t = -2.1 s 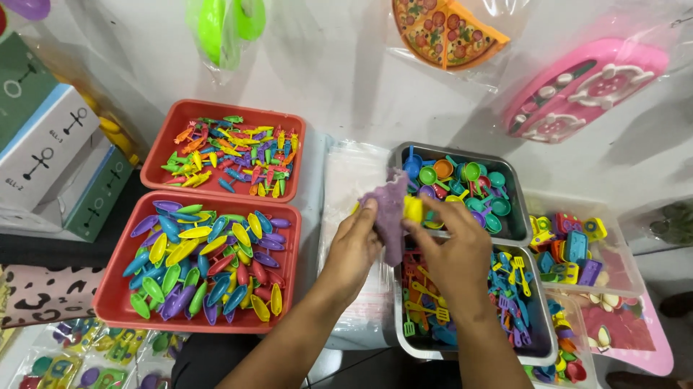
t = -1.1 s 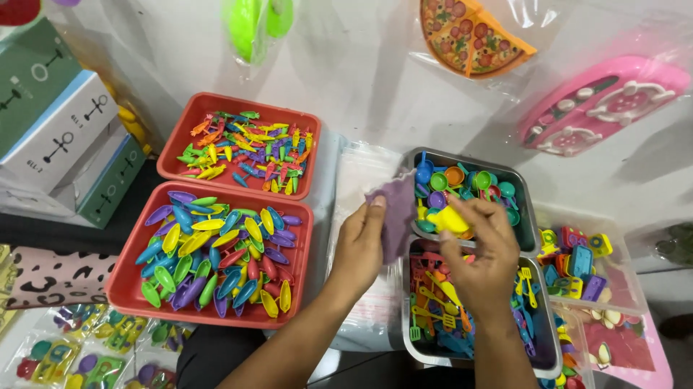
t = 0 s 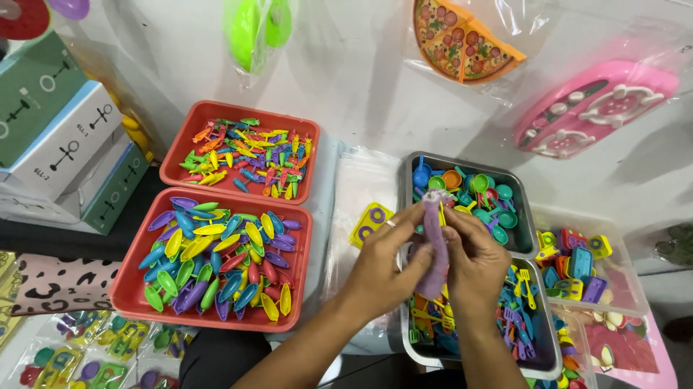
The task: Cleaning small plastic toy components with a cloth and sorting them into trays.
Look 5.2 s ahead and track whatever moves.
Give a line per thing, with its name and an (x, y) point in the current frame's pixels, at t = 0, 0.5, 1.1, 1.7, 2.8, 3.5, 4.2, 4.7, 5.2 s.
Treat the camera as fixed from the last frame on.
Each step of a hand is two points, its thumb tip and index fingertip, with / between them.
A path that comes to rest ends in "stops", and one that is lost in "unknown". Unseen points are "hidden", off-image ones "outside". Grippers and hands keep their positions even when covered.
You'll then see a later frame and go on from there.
purple cleaning cloth: (434, 244) (419, 227) (397, 232) (421, 235) (412, 246) (407, 225) (426, 242) (411, 228) (405, 228)
small yellow toy pot: (442, 215) (423, 207) (414, 239) hidden (434, 223) (422, 232) (445, 243) (428, 227) (419, 226)
left hand: (427, 245)/(437, 203) (417, 231)/(413, 207) (403, 234)/(406, 212) (413, 233)/(414, 214) (415, 236)/(409, 225) (404, 232)/(411, 213) (424, 243)/(427, 219) (408, 233)/(408, 224) (405, 232)/(410, 226)
right hand: (443, 228)/(442, 213) (414, 250)/(427, 208) (405, 253)/(412, 216) (422, 236)/(425, 219) (434, 231)/(438, 220) (419, 239)/(424, 220) (455, 220)/(457, 230) (429, 232)/(426, 223) (421, 238)/(422, 218)

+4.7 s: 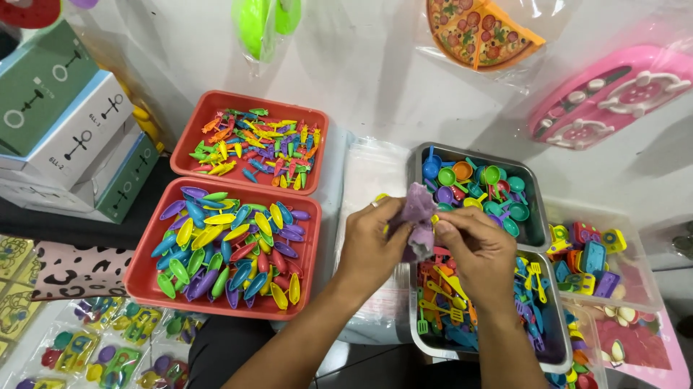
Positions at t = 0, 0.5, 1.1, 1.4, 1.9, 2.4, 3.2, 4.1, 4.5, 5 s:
purple cleaning cloth: (418, 220) (411, 221) (409, 217) (424, 228) (416, 224) (420, 231) (341, 187) (332, 169) (345, 181) (368, 186)
small yellow toy pot: (435, 219) (425, 219) (429, 209) (439, 221) (433, 215) (427, 224) (418, 237) (372, 198) stops
left hand: (414, 225)/(415, 216) (411, 225)/(417, 219) (411, 218)/(413, 206) (419, 227)/(425, 205) (412, 222)/(412, 222) (406, 225)/(432, 215) (288, 156)/(334, 151) (308, 144)/(322, 154) (325, 162)/(334, 163) (353, 172)/(357, 167)
right hand: (436, 224)/(433, 215) (427, 230)/(429, 211) (438, 224)/(436, 206) (441, 232)/(441, 218) (431, 227)/(427, 209) (420, 226)/(417, 221) (426, 235)/(414, 222) (472, 184)/(471, 173) (513, 212)/(505, 202) (492, 214)/(492, 200)

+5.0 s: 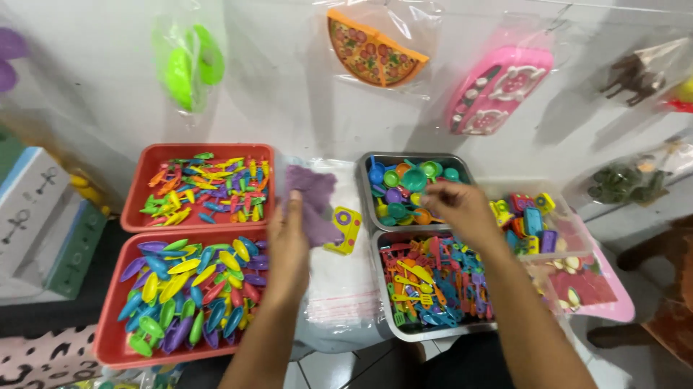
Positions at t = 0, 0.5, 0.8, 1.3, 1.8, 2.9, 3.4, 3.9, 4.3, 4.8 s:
purple cleaning cloth: (313, 203) (353, 212) (373, 228) (387, 254) (360, 221) (376, 229) (392, 234) (382, 229) (350, 215) (353, 214)
small teal toy pan: hidden (360, 213) (360, 216) (361, 220) (361, 225) (385, 225) (396, 219) (382, 219) (353, 220) (356, 221)
left hand: (295, 194)/(300, 190) (342, 242)/(356, 209) (362, 228)/(362, 229) (372, 255)/(378, 242) (349, 226)/(348, 228) (370, 237)/(376, 242) (378, 246)/(388, 246) (374, 241)/(380, 233) (355, 225)/(357, 221) (361, 229)/(361, 229)
right hand: (426, 203)/(423, 192) (370, 228)/(368, 226) (395, 237)/(384, 240) (395, 265)/(388, 258) (385, 253)/(379, 232) (388, 231)/(384, 216) (403, 218)/(393, 213) (390, 227)/(393, 215) (378, 228)/(373, 224) (372, 237)/(367, 234)

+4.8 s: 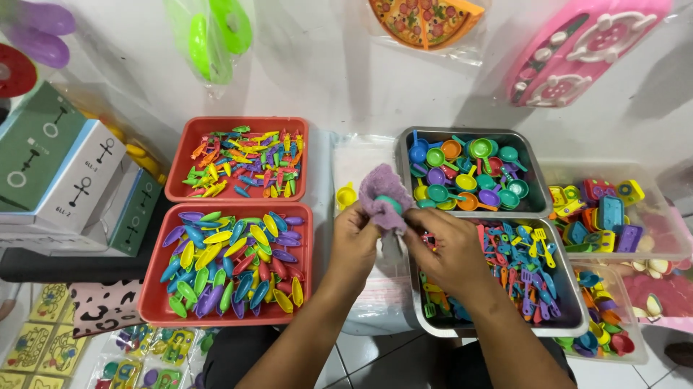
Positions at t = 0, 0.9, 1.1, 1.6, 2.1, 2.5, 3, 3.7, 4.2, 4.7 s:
purple cleaning cloth: (384, 198) (411, 233) (394, 207) (317, 178) (303, 180) (311, 170) (326, 172) (337, 175) (346, 178) (348, 176)
small teal toy pan: (390, 204) hidden hidden (380, 202) (365, 204) stops
yellow toy utensil set: (448, 278) (448, 278) (448, 278) (448, 278) (448, 278) (448, 278) (448, 278) (468, 256) (483, 240) (447, 250)
left hand: (392, 215)/(392, 216) (383, 215)/(402, 215) (380, 211)/(391, 204) (254, 165)/(312, 153) (281, 176)/(291, 170) (295, 162)/(300, 158) (307, 166)/(312, 165) (319, 168)/(320, 171) (332, 175)/(333, 170) (334, 173)/(337, 169)
right hand: (402, 227)/(398, 223) (424, 228)/(424, 241) (419, 225)/(403, 225) (401, 220)/(396, 214) (454, 212)/(452, 196) (544, 238)/(542, 221) (448, 262)/(452, 243) (453, 263)/(455, 256) (501, 234)/(504, 228) (484, 259)/(490, 237)

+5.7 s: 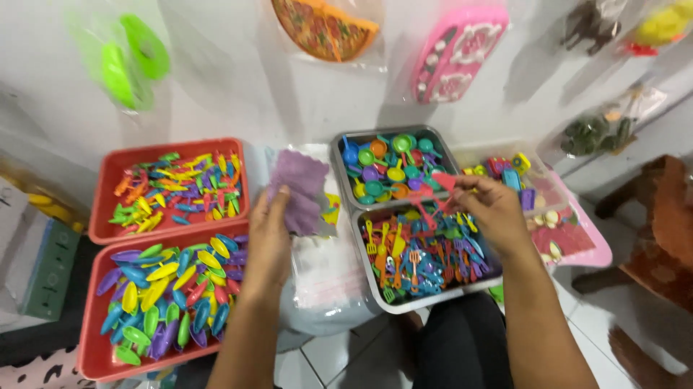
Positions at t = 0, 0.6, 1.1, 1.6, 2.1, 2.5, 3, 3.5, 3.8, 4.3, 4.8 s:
purple cleaning cloth: (300, 192) (315, 197) (344, 199) (350, 201) (355, 214) (338, 204) (344, 206) (355, 212) (344, 217) (348, 204) (354, 219)
red toy cutlery set: (433, 198) (333, 184) (380, 163) (364, 168) (362, 171) (338, 171) (347, 171) (351, 173) (356, 183) (376, 183) (353, 194)
left hand: (287, 190)/(295, 180) (319, 193)/(320, 204) (352, 213)/(346, 187) (345, 216)/(353, 182) (358, 225)/(349, 187) (322, 191)/(327, 192) (325, 188)/(331, 192) (341, 200)/(339, 198) (346, 210)/(342, 197) (338, 205)/(341, 197) (353, 209)/(346, 206)
right hand: (458, 195)/(451, 178) (356, 211)/(375, 193) (383, 191)/(382, 191) (365, 200)/(362, 196) (360, 205)/(358, 204) (349, 217)/(347, 211) (348, 217)/(345, 216) (354, 219)/(352, 213) (368, 207)/(358, 182) (396, 178)/(394, 173) (361, 210)/(365, 200)

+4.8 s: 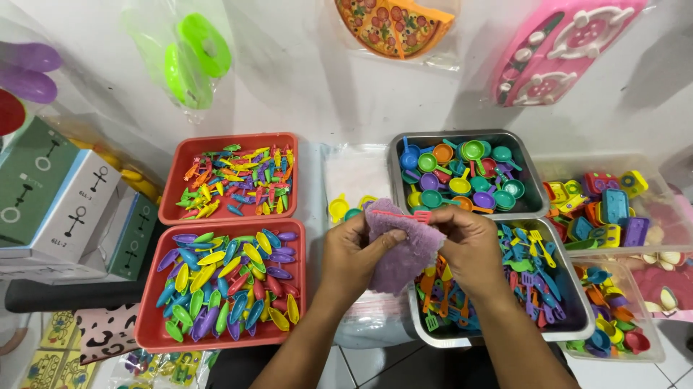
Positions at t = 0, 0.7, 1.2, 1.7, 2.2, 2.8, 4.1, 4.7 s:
purple cleaning cloth: (403, 246) (405, 235) (398, 235) (409, 238) (410, 249) (403, 248) (410, 260) (405, 255)
red toy cutlery set: (406, 216) (428, 205) (417, 209) (425, 218) (428, 226) (437, 227) hidden (432, 228)
left hand: (403, 236)/(396, 230) (402, 234)/(400, 234) (394, 231)/(392, 230) (405, 236)/(406, 229) (406, 245)/(406, 244) (403, 236)/(396, 214) (405, 248)/(410, 251) (406, 231)/(411, 236)
right hand: (414, 232)/(419, 223) (444, 209)/(446, 205) (421, 228)/(429, 215) (420, 227)/(432, 223) (414, 229)/(411, 216) (428, 232)/(428, 224) (417, 239)/(414, 233) (450, 202)/(448, 200)

